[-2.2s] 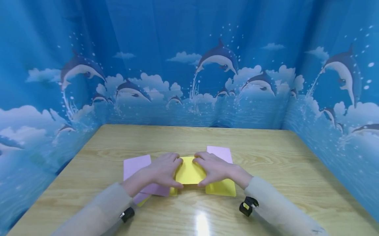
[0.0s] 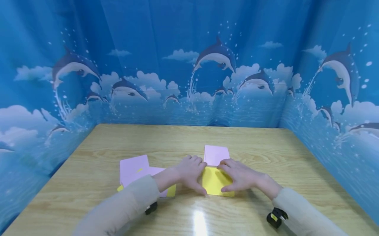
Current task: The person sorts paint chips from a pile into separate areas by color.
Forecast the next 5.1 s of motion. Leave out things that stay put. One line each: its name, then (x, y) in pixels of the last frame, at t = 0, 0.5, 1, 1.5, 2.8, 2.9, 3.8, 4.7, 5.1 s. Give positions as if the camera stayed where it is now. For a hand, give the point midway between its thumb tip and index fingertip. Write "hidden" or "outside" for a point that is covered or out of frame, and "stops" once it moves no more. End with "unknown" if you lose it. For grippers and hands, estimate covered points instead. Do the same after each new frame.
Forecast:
pink paint chip: (156, 173) (156, 173) (156, 173) (156, 173) (155, 181) (156, 181) (168, 167) (201, 154) (210, 150)
left hand: (206, 180) (184, 167) (163, 163) (151, 171) (151, 181) (150, 181) (161, 168) (195, 157) (205, 152)
right hand: (218, 179) (211, 170) (197, 161) (178, 162) (162, 184) (161, 184) (173, 169) (206, 157) (214, 152)

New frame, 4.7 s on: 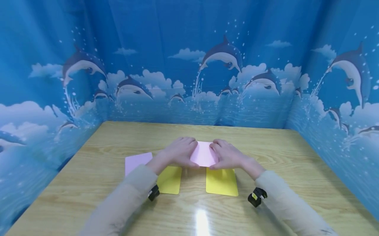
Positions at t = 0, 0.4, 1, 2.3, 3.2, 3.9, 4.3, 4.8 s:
pink paint chip: (204, 154) (213, 150) (220, 153) stops
left hand: (198, 156) (208, 152) (216, 155) (214, 154) (187, 149) (165, 160) (161, 171) (162, 180)
right hand: (209, 157) (218, 152) (224, 153) (224, 153) (210, 150) (188, 158) (175, 171) (170, 181)

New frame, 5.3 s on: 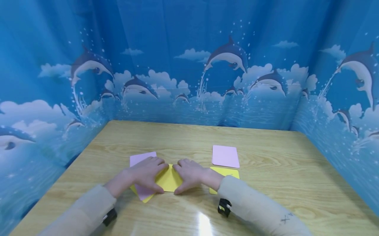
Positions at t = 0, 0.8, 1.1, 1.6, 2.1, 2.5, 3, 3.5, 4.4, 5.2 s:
yellow paint chip: (169, 178) (181, 171) (191, 168) (208, 171) (220, 177) (225, 181) (224, 180) (223, 180) (227, 176) (227, 176)
left hand: (165, 179) (175, 172) (185, 171) (201, 175) (213, 180) (217, 184) (216, 185) (217, 183) (177, 163) (157, 172)
right hand: (173, 179) (185, 172) (196, 171) (214, 175) (225, 180) (228, 183) (228, 184) (226, 182) (204, 165) (176, 164)

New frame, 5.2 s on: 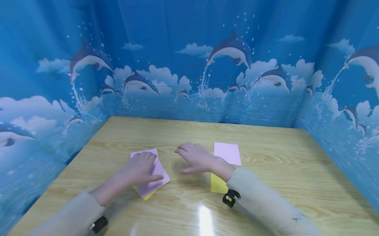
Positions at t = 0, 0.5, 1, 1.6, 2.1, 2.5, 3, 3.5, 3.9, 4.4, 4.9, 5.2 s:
pink paint chip: (151, 180) (151, 180) (153, 179) (155, 178) (155, 178) (156, 177) (162, 169) (176, 161) (192, 157) (205, 153) (217, 151) (221, 150)
left hand: (158, 169) (146, 179) (147, 185) (149, 182) (148, 183) (149, 181) (156, 175) (169, 166) (181, 161) (196, 156) (209, 153) (215, 152)
right hand: (177, 162) (161, 171) (153, 177) (155, 178) (158, 179) (159, 177) (166, 169) (181, 161) (194, 157) (208, 154) (220, 152) (224, 151)

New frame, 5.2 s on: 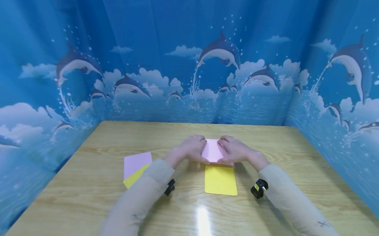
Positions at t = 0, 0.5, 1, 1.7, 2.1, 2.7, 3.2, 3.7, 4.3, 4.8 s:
pink paint chip: (213, 151) (217, 151) (218, 154) stops
yellow paint chip: (136, 176) (136, 176) (136, 176) (136, 176) (136, 176) (136, 176) (136, 176) (136, 176) (140, 186) (141, 185)
left hand: (208, 153) (213, 152) (215, 155) (209, 150) (194, 149) (167, 154) (152, 165) (140, 177) (140, 186) (141, 184)
right hand: (217, 151) (221, 152) (222, 154) (220, 149) (210, 147) (186, 154) (168, 160) (156, 167) (147, 177) (148, 180)

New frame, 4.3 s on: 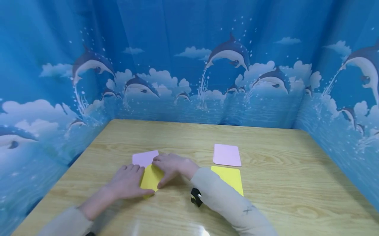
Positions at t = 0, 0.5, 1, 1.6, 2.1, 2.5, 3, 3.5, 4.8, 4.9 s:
yellow paint chip: (151, 179) (152, 179) (153, 176) (154, 177) (154, 177) (154, 177) (155, 175) (164, 170) (194, 164) (197, 165)
left hand: (147, 183) (148, 181) (147, 178) (150, 177) (150, 176) (150, 176) (151, 176) (157, 173) (186, 168) (189, 168)
right hand: (154, 175) (155, 178) (159, 177) (158, 176) (159, 176) (157, 177) (160, 176) (168, 170) (202, 165) (205, 165)

